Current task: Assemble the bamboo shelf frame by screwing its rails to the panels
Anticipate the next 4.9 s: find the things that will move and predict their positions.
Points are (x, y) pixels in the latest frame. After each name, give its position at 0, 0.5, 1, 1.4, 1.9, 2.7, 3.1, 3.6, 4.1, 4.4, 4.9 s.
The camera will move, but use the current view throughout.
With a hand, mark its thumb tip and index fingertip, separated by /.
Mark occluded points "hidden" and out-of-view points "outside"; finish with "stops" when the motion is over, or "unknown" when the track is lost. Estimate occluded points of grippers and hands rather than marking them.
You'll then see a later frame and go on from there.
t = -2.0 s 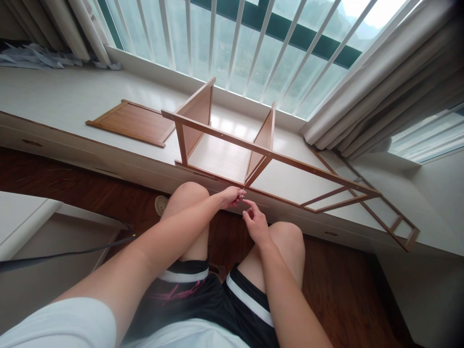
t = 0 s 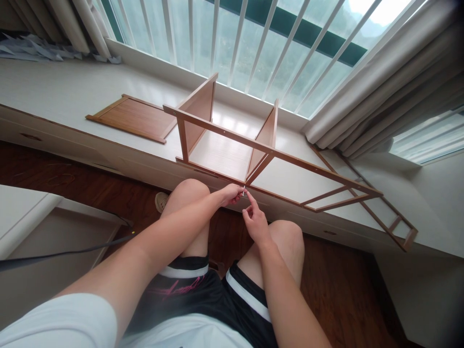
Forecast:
right hand: (246, 212)/(248, 193) (243, 213)/(249, 194) (242, 213)/(249, 194) (240, 212)/(251, 194) (236, 209)/(246, 196) (243, 204)/(253, 196) (245, 204)/(248, 198) (249, 203)/(245, 200) (247, 204)/(241, 201) (246, 204)/(241, 203) (247, 204)/(247, 201)

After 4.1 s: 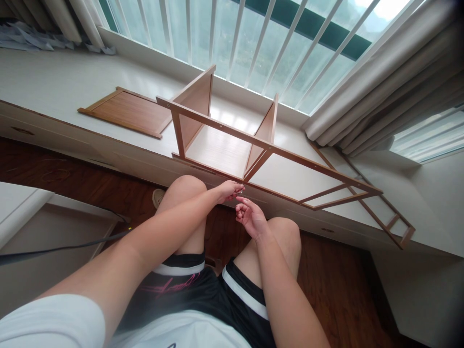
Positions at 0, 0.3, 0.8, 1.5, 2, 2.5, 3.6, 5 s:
right hand: (244, 201)/(238, 199) (243, 202)/(238, 200) (244, 201)/(244, 198) (243, 201)/(245, 193) (243, 201)/(245, 194) (243, 202)/(245, 194) (238, 208)/(245, 190) (246, 198)/(251, 189)

